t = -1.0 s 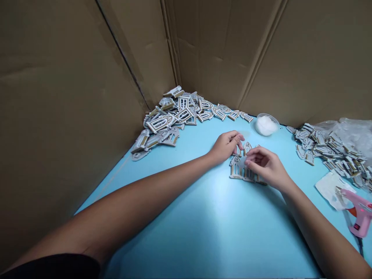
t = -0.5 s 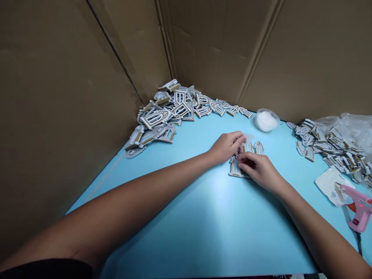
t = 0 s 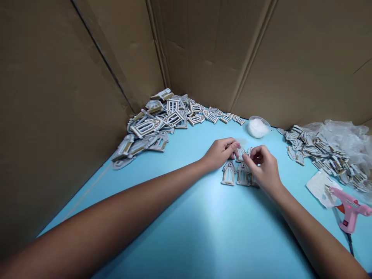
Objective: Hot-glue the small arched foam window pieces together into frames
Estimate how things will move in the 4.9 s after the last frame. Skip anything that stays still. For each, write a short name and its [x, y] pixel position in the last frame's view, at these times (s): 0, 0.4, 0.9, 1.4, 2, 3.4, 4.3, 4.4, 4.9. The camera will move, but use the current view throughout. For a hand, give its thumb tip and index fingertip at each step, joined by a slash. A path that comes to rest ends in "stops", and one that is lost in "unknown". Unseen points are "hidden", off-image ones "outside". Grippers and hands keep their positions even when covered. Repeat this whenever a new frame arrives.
left hand: [240, 143]/[239, 151] [242, 144]/[243, 152] [244, 162]/[241, 169] [244, 161]/[238, 168] [246, 163]/[243, 169] [251, 174]/[246, 178] [253, 186]/[256, 186] [252, 185]/[255, 187] [250, 188]/[258, 177]
right hand: [240, 157]/[247, 158] [251, 147]/[253, 149] [247, 173]/[245, 171] [244, 175]/[246, 176] [253, 167]/[256, 166] [256, 175]/[257, 173] [278, 180]/[274, 170] [297, 210]/[289, 202] [345, 210]/[352, 220]

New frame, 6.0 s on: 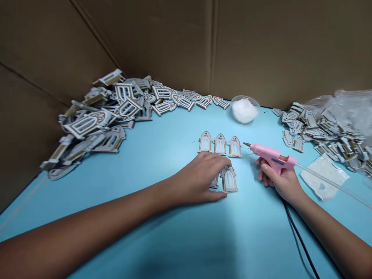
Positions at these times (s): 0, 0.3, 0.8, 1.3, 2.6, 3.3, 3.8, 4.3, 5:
pink hot glue gun: [273, 159] [264, 177] [256, 193] [255, 194] [254, 193] [252, 199] [274, 169] [280, 171] [279, 177]
small arched foam window piece: [230, 179] [226, 174] [226, 176] [227, 178] [227, 178] [226, 179] [229, 187] [228, 184] [226, 181]
left hand: [224, 194]/[231, 168] [223, 187]/[227, 158] [225, 190]/[231, 163] [224, 192]/[230, 165] [224, 193]/[229, 165] [225, 193]/[229, 166] [225, 205]/[233, 174] [222, 182]/[231, 164] [224, 200]/[220, 176]
right hand: [258, 164]/[256, 165] [258, 184]/[256, 183] [262, 195]/[253, 194] [262, 192]/[254, 195] [262, 193]/[251, 190] [264, 196]/[250, 193] [274, 177]/[272, 171] [280, 176]/[273, 170] [271, 179]/[268, 176]

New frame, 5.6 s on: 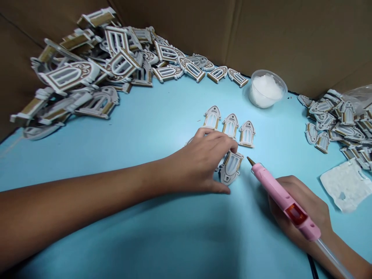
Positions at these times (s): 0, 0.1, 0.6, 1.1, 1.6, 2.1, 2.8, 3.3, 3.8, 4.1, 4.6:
pink hot glue gun: [284, 201] [279, 203] [271, 205] [270, 205] [271, 204] [269, 202] [297, 181] [299, 178] [308, 174] [308, 157] [314, 159]
small arched foam window piece: [231, 167] [232, 168] [233, 176] [233, 177] [234, 177] [232, 176] [231, 168] [232, 168] [265, 164] [285, 162] [320, 157]
small arched foam window piece: [247, 134] [247, 134] [247, 134] [247, 134] [247, 134] [247, 134] [247, 134] [247, 134] [247, 134] [247, 134] [243, 149]
left hand: [227, 192]/[234, 155] [228, 191]/[236, 156] [229, 199]/[237, 167] [230, 200]/[237, 167] [231, 199]/[238, 168] [233, 197]/[239, 166] [240, 191]/[241, 159] [229, 186]/[215, 186] [227, 170]/[227, 146] [229, 170]/[232, 149] [246, 184]/[252, 169]
right hand: [277, 198]/[268, 196] [273, 200]/[266, 201] [270, 199]/[264, 204] [270, 199]/[265, 208] [272, 201]/[268, 209] [270, 204]/[259, 198] [287, 183]/[284, 176] [288, 180]/[286, 175] [294, 176]/[291, 172] [292, 161]/[286, 160] [296, 164]/[289, 162]

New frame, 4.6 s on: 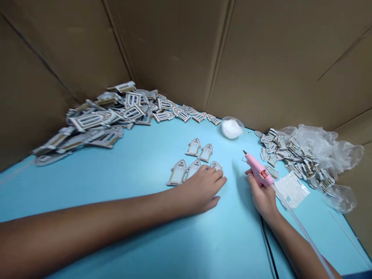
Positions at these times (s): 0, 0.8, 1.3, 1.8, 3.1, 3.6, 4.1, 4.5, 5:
pink hot glue gun: [259, 170] [242, 193] [241, 203] [242, 202] [241, 201] [240, 202] [235, 205] [233, 207] [252, 179]
small arched foam window piece: [216, 168] [211, 176] [213, 181] [212, 181] [212, 179] [212, 179] [212, 182] [212, 182] [213, 189]
left hand: [218, 195]/[223, 183] [209, 193]/[217, 160] [211, 196]/[218, 168] [212, 194]/[217, 170] [215, 191]/[216, 169] [215, 188]/[214, 169] [217, 192]/[214, 172] [217, 194]/[212, 177] [216, 198]/[216, 178]
right hand: [248, 174]/[247, 174] [233, 196]/[231, 196] [234, 201]/[231, 206] [234, 201]/[234, 205] [235, 199]/[236, 206] [236, 200]/[230, 201] [236, 202]/[226, 198] [239, 200]/[228, 194] [248, 183]/[244, 178]

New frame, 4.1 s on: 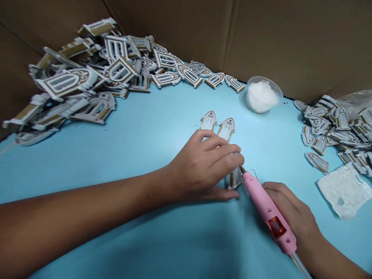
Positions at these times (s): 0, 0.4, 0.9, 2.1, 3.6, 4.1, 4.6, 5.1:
pink hot glue gun: [269, 212] [265, 215] [297, 177] [282, 196] [269, 203] [270, 203] [269, 201] [276, 189]
small arched foam window piece: [235, 177] [235, 175] [236, 184] [231, 169] [232, 179] [232, 178] [232, 178] [231, 172]
left hand: [242, 192]/[238, 163] [243, 195]/[236, 170] [242, 200]/[241, 169] [229, 197]/[246, 149] [230, 201]/[249, 164] [230, 198]/[248, 166] [233, 197]/[248, 167] [230, 197]/[241, 160]
right hand: [269, 207]/[255, 199] [273, 204]/[257, 194] [288, 181]/[284, 174] [273, 197]/[276, 207] [266, 202]/[272, 215] [267, 203]/[273, 217] [266, 202]/[271, 215] [274, 195]/[266, 191]

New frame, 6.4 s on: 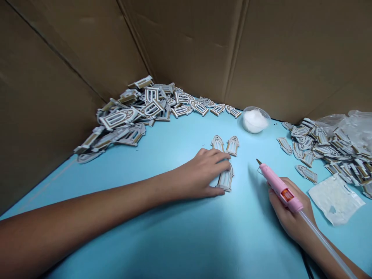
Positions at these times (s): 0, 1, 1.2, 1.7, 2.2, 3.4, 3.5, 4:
pink hot glue gun: [280, 188] [265, 214] [265, 215] [267, 215] [266, 214] [278, 190] stops
small arched foam window piece: [226, 177] [232, 189] [232, 188] [232, 189] [232, 187] [230, 186] [231, 186] [229, 184]
left hand: [223, 192]/[227, 176] [227, 200]/[237, 178] [227, 202]/[237, 178] [228, 202]/[237, 179] [229, 199]/[236, 179] [228, 178]/[225, 169] [225, 175]/[223, 169] [222, 193]/[227, 177]
right hand: [273, 190]/[268, 186] [262, 209]/[263, 219] [262, 210]/[264, 221] [264, 210]/[265, 221] [263, 209]/[263, 220] [275, 194]/[270, 188] stops

